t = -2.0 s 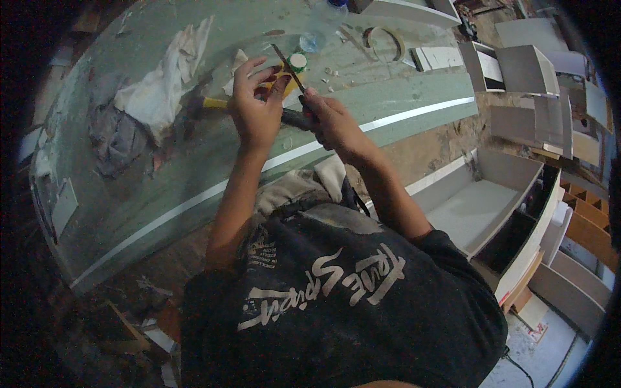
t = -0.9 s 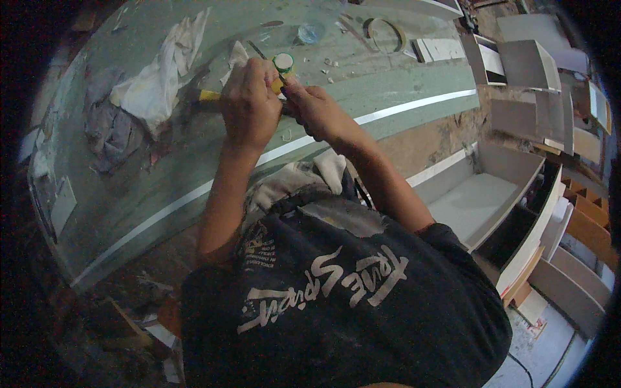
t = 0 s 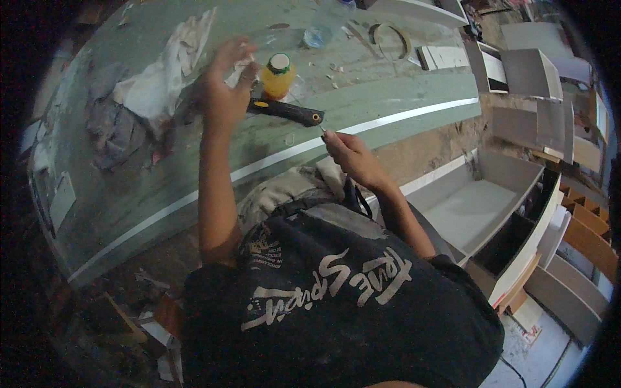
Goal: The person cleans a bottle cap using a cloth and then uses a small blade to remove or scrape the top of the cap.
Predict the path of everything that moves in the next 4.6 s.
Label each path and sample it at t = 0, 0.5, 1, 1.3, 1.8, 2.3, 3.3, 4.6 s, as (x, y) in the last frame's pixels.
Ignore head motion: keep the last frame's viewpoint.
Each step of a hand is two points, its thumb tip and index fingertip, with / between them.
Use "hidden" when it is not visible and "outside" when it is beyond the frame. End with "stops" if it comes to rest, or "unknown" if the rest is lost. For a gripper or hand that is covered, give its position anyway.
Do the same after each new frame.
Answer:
red and black utility knife: (325, 137) (334, 127) (300, 106) (296, 104) (288, 100) (283, 110) (344, 125) (326, 106)
left hand: (258, 62)/(245, 45) (273, 66)/(250, 58) (281, 70)/(255, 69) (275, 72)/(260, 70) (260, 73)/(259, 68) (232, 51)/(221, 42) (289, 70)/(265, 48) (251, 64)/(231, 63)
right hand: (327, 134)/(332, 152) (337, 125)/(339, 146) (304, 104)/(300, 131) (300, 102)/(296, 128) (296, 98)/(290, 129) (288, 113)/(292, 136) (348, 125)/(347, 146) (335, 99)/(326, 124)

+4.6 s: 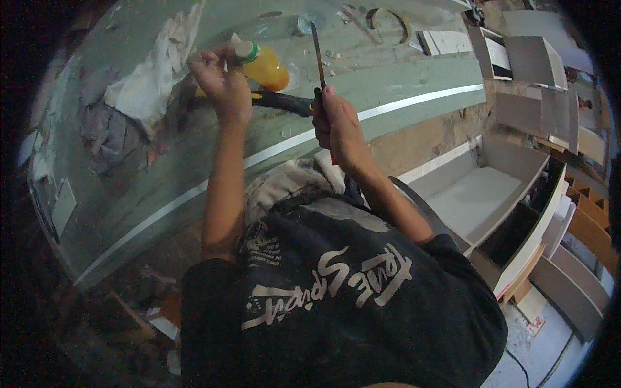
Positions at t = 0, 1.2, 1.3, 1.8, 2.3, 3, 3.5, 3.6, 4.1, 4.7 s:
red and black utility knife: (320, 95) (294, 64) stops
green-capped bottle of yellow liquid: (262, 66) (236, 132) (233, 132) (227, 113) (247, 65) (245, 55) (272, 56) (267, 59) (293, 73) (525, 116)
left hand: (239, 55)/(217, 56) (173, 114)/(180, 115) (171, 119)/(176, 124) (214, 94)/(189, 122) (238, 45)/(226, 53) (247, 49)/(249, 36) (257, 53)/(247, 32) (267, 61)/(253, 37) (298, 79)/(270, 43) (357, 147)/(331, 89)
right hand: (330, 88)/(321, 115) (336, 57)/(338, 32) (336, 61)/(342, 35) (265, 130)/(273, 100) (273, 54)/(275, 46) (316, 74)/(316, 59) (310, 71)/(306, 58) (312, 70)/(308, 57) (322, 79)/(300, 94) (530, 105)/(518, 85)

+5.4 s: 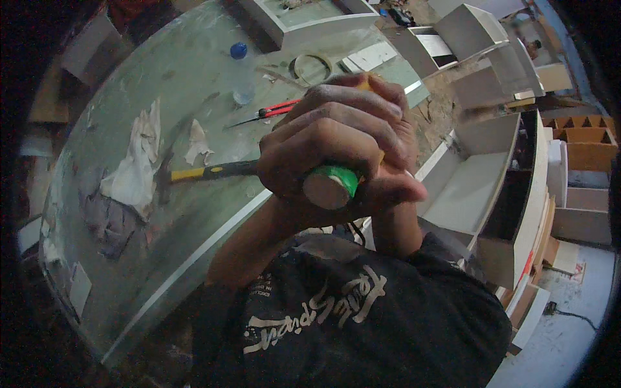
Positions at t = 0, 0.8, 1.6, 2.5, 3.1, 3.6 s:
green-capped bottle of yellow liquid: (349, 141) (281, 180) (263, 186) (268, 149) (269, 202) (252, 196)
left hand: (413, 197)/(377, 153) (325, 216)/(305, 215) (275, 211)/(252, 162) (285, 171)/(262, 141) (305, 236)/(279, 186) (294, 217)/(275, 166)
right hand: (398, 76)/(366, 76) (280, 113)/(267, 135) (319, 110)/(306, 126) (277, 115)/(295, 124) (275, 252)/(293, 155) (267, 180)/(256, 157)

